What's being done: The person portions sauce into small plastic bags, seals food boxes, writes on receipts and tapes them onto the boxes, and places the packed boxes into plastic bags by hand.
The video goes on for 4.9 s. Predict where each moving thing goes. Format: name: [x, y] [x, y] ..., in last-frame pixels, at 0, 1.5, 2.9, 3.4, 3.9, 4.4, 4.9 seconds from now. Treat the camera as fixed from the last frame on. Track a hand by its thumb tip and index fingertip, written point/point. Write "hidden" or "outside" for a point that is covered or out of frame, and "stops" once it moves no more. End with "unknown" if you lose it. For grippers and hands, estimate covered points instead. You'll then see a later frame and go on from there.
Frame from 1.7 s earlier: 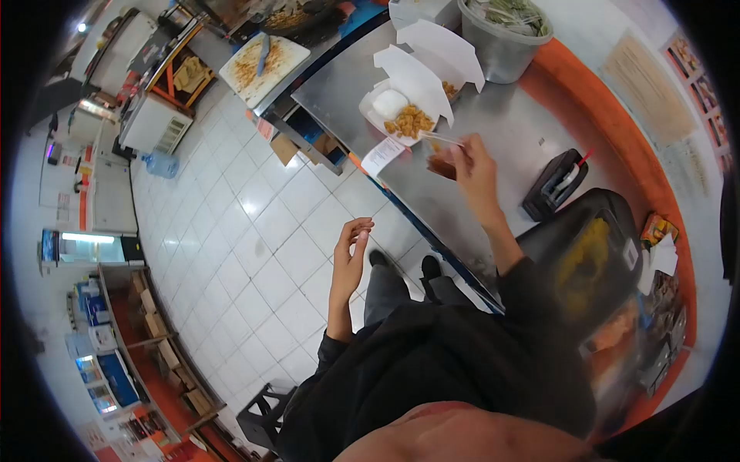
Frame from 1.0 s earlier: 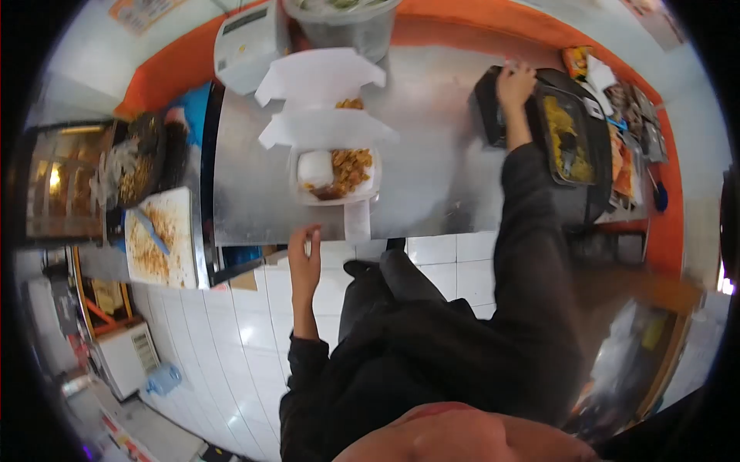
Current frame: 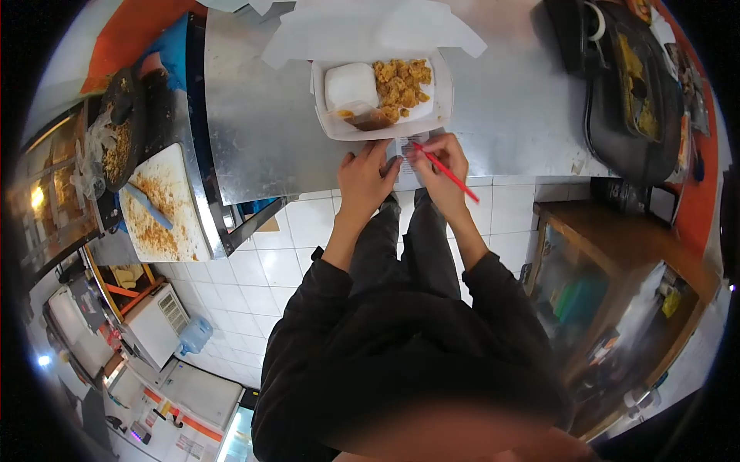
red pen: [446, 172] [446, 170] [448, 184] [449, 188] [454, 188] [517, 94] [510, 64]
white paper receipt: [407, 165] [412, 162] [413, 160] [413, 160] [413, 160] [424, 163] [424, 163]
left hand: [399, 162]/[391, 138] [400, 166]/[390, 139] [400, 178]/[392, 139] [398, 183]/[393, 139] [397, 185]/[393, 138] [303, 29]/[284, 12] [359, 101]/[322, 68]
right hand: [424, 149]/[427, 151] [416, 159]/[424, 160] [417, 172]/[424, 173] [418, 176]/[425, 177] [422, 179]/[429, 180] [533, 101]/[534, 84] [412, 85]/[443, 56]

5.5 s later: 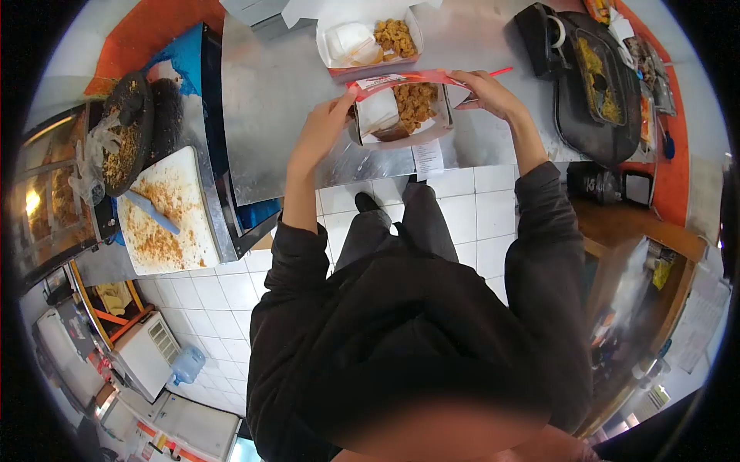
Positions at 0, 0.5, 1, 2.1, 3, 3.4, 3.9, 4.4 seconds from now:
left hand: [349, 90]/[354, 105] [362, 101]/[366, 112] [393, 146]/[411, 97] [413, 138]/[425, 96] [407, 137]/[422, 94] [403, 138]/[420, 95] [345, 109]/[324, 80] [313, 39]/[309, 45]
right hand: [451, 70]/[448, 83] [446, 86]/[438, 91] [440, 137]/[426, 85] [568, 57]/[555, 58] [531, 88]/[531, 93] [418, 134]/[422, 109] [422, 132]/[418, 107] [420, 20]/[426, 32]

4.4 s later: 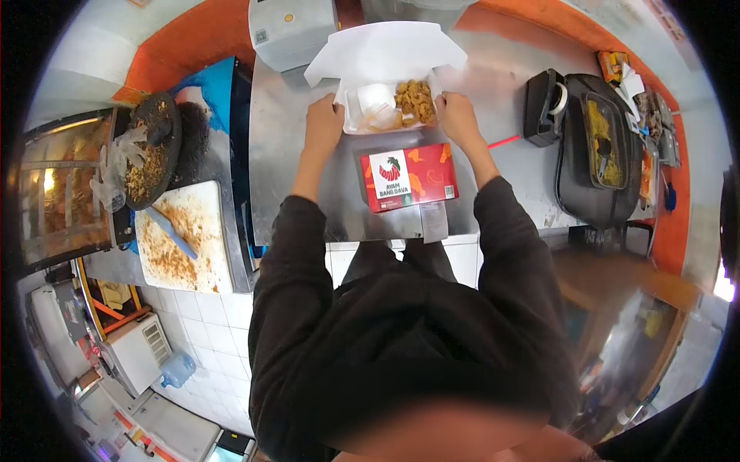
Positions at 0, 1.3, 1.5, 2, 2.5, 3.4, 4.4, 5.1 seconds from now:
red chicken meal box: [390, 105] [417, 173] [414, 173] [422, 172] [424, 174] [426, 168] [415, 170] [415, 175]
left hand: [338, 104]/[335, 109] [403, 189]/[371, 157] [376, 184]/[361, 166] [372, 170]/[373, 185] [409, 211]/[421, 163] [411, 207]/[433, 171] [403, 207]/[424, 175] [424, 250]/[446, 234]
right hand: [438, 95]/[443, 106] [461, 166]/[471, 150] [460, 159]/[457, 151] [465, 139]/[463, 154] [456, 201]/[446, 150] [554, 123]/[547, 123] [437, 214]/[434, 193] [575, 132]/[581, 126]

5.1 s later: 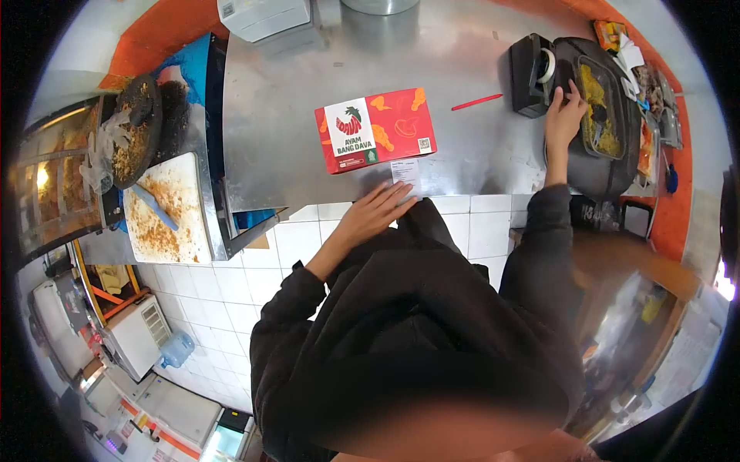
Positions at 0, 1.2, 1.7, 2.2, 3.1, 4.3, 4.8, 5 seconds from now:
red chicken meal box: hidden hidden hidden hidden [607, 328] [600, 308] stops
red chicken meal box: [376, 129] [376, 129] [375, 129] [494, 237] [610, 319] stops
white paper receipt: [405, 177] [378, 137] [378, 132] [488, 233] [612, 321] [616, 326] stops
large clear plastic bag: hidden hidden hidden hidden [624, 342] [611, 410] [583, 412] [576, 419]
left hand: [393, 211]/[414, 194] [364, 162]/[368, 130] [332, 141]/[303, 116] [445, 214]/[448, 198] [613, 300]/[610, 297] [613, 373]/[612, 366] [600, 385]/[602, 378] [598, 395]/[598, 391]
right hand: [560, 88]/[568, 83] [416, 114]/[404, 100] [414, 125]/[419, 109] [526, 263]/[527, 231] [616, 334]/[607, 328] [611, 409]/[610, 405] [572, 428]/[575, 421] [567, 429]/[568, 424]

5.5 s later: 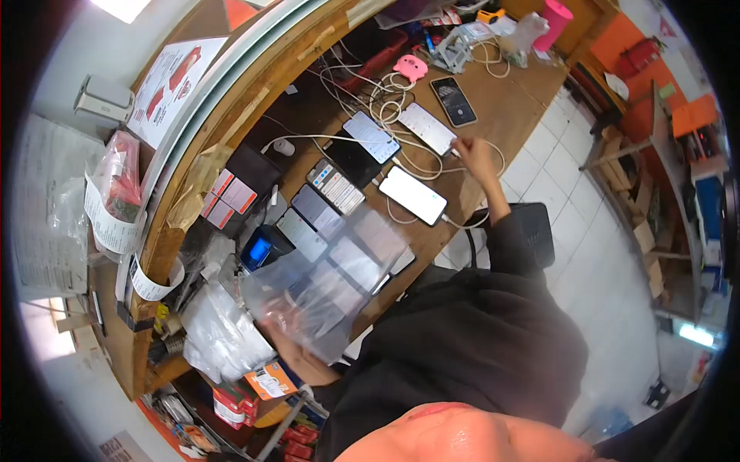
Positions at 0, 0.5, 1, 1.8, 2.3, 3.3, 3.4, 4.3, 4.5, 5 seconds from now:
large clear plastic bag: [324, 283] [315, 308] [337, 279] [366, 218] [369, 207] [342, 283] [343, 297] [291, 409] [302, 418] [351, 415]
left hand: [267, 323]/[271, 304] [281, 326]/[275, 321] [284, 300]/[291, 293] [337, 262]/[318, 252] [309, 245]/[313, 266] [296, 302]/[318, 306] [312, 326]/[316, 337] [267, 449]/[268, 447] [291, 437]/[294, 436] [336, 449]/[325, 441]
right hand: [455, 143]/[453, 144] [459, 90]/[461, 91] [443, 85]/[442, 76] [412, 187]/[422, 185] [425, 163]/[417, 142] [355, 262]/[345, 234] [352, 249]/[350, 231] [311, 398]/[306, 388] [311, 425]/[278, 418] [346, 388]/[331, 387]

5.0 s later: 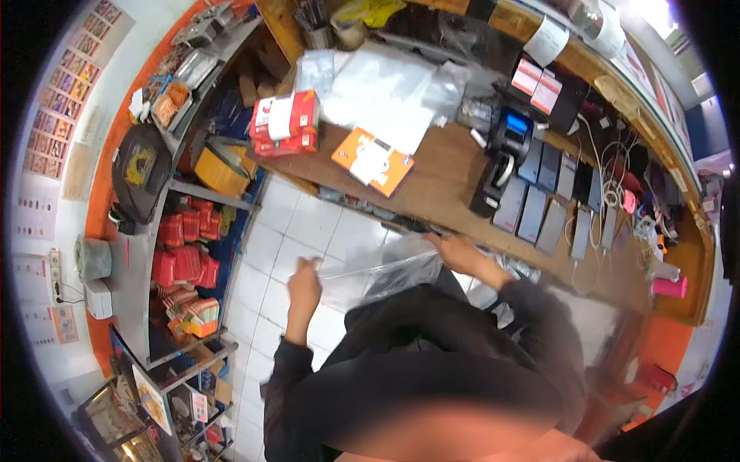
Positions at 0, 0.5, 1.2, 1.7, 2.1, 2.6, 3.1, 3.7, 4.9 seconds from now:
large clear plastic bag: [379, 271] [414, 265] [371, 207] [249, 181] [334, 161] [355, 188] [367, 188] [411, 168] [411, 168]
orange and blue food box: [372, 161] [372, 161] [372, 161] [369, 157] [412, 187] [395, 128] [360, 186] [409, 168] [426, 125]
small clear plastic bag: hidden hidden hidden hidden hidden hidden hidden [435, 73] [391, 69]
left hand: [309, 277]/[315, 258] [364, 308]/[363, 303] [323, 219]/[328, 206] [234, 178]/[224, 153] [264, 160]/[282, 117] [306, 168]/[307, 170] [318, 170]/[328, 166] [431, 91]/[427, 84] [371, 73]/[369, 75]
right hand: [441, 252]/[430, 234] [459, 230]/[453, 236] [420, 185]/[412, 164] [354, 171]/[360, 136] [391, 197]/[408, 158] [379, 147]/[412, 94] [360, 211]/[346, 169] [396, 195]/[394, 149] [527, 91]/[528, 87]

